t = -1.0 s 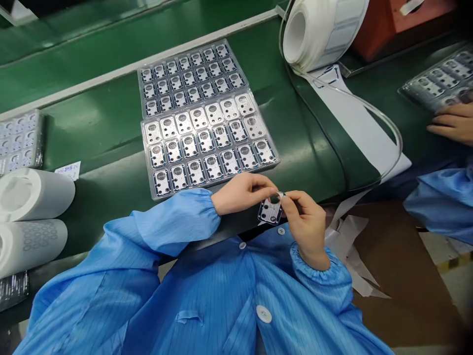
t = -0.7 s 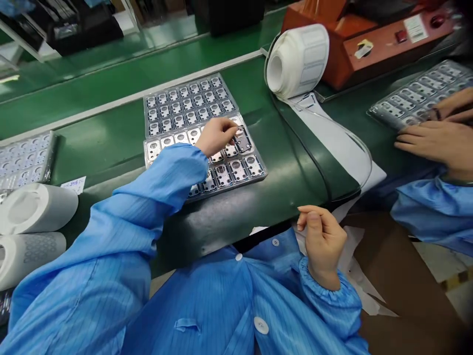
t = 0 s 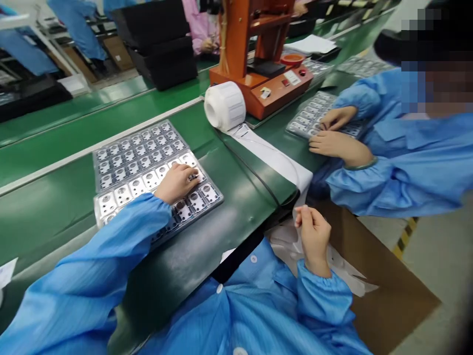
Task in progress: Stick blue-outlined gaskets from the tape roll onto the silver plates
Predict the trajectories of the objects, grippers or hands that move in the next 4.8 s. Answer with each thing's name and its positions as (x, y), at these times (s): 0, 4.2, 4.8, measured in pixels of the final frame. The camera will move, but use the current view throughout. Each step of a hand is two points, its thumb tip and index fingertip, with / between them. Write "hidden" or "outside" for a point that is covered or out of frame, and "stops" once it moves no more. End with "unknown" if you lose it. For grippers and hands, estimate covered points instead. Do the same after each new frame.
white roll of gasket tape: (225, 106) (237, 98) (225, 104)
left hand: (200, 179)/(198, 176) (228, 97)/(213, 91) (270, 156)/(265, 157)
right hand: (305, 207)/(296, 210) (378, 269)/(376, 270) (299, 188)/(309, 173)

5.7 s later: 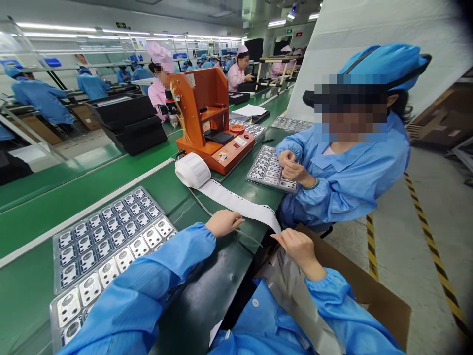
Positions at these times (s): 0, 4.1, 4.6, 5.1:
left hand: (244, 221)/(240, 223) (238, 224)/(235, 218) outside (272, 313)/(273, 313)

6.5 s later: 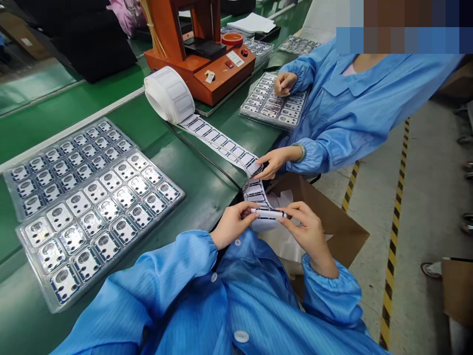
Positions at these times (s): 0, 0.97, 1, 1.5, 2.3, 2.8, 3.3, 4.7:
silver plate: (38, 232) (38, 232) (38, 232) (38, 232) (38, 232) (39, 237) (24, 234) (174, 228)
white roll of gasket tape: (169, 96) (171, 96) (171, 96) (181, 107) stops
blue-outlined gasket: (269, 213) (281, 241) (277, 245) (252, 226) (216, 227) (195, 227) hidden (187, 224)
left hand: (259, 215)/(261, 210) (264, 242)/(261, 212) (264, 243)/(261, 213) (227, 269)/(227, 247) (50, 242)/(38, 225) (55, 241)/(40, 223) (41, 232)/(32, 233) (176, 226)/(183, 231)
right hand: (280, 216)/(277, 210) (293, 242)/(288, 242) (295, 246)/(288, 245) (264, 232)/(262, 232) (204, 235)/(200, 235) (203, 232)/(197, 230) unknown

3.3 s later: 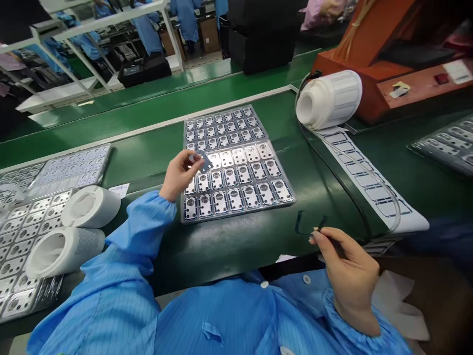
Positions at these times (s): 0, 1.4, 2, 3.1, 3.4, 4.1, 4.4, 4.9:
silver plate: (202, 162) (288, 222) stops
left hand: (204, 165)/(199, 162) (291, 221)/(286, 229) stops

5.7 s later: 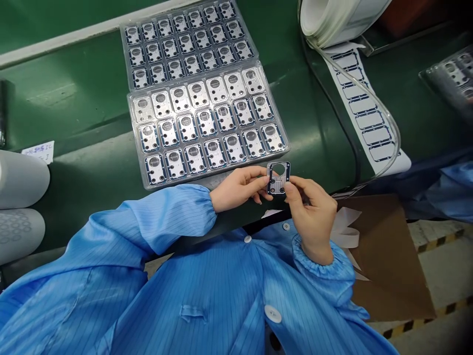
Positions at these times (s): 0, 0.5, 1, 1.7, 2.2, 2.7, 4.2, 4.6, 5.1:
silver plate: (278, 178) (279, 179) (279, 180) (280, 181) (277, 188) (272, 191) (143, 97) (139, 111) (137, 102)
blue-outlined gasket: (279, 179) (280, 180) (280, 181) (280, 182) (277, 189) (272, 192) (141, 98) (138, 112) (138, 108)
left hand: (279, 179)/(279, 182) (279, 180)/(280, 184) (278, 179)/(284, 181) (276, 193)/(280, 185) (280, 190)/(276, 195) (273, 182)/(270, 194) (137, 89)/(138, 78) (133, 108)/(137, 100) unknown
right hand: (288, 185)/(283, 182) (286, 184)/(282, 187) (286, 184)/(282, 187) (289, 182)/(294, 168) (283, 174)/(279, 172) (280, 175)/(278, 179) (315, 205)/(292, 201) (321, 210)/(298, 206) (408, 199)/(370, 193)

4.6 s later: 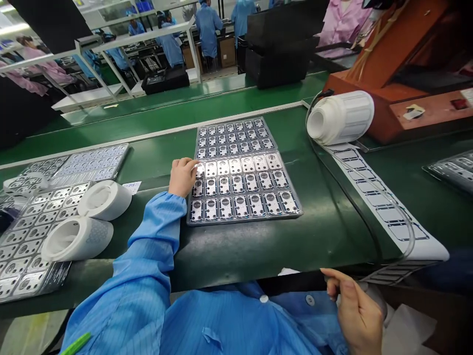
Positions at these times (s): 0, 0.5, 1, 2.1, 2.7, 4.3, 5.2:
white roll of gasket tape: (341, 118) (341, 118) (345, 109) (384, 107) (380, 107) (343, 118) (343, 118)
blue-outlined gasket: hidden hidden hidden (418, 330) (449, 340) (345, 279) (307, 256)
right hand: (344, 280)/(322, 273) (465, 297)/(416, 280) (394, 285)/(390, 279) (448, 352)/(430, 340) outside (350, 284)/(352, 283) (325, 273)/(324, 270)

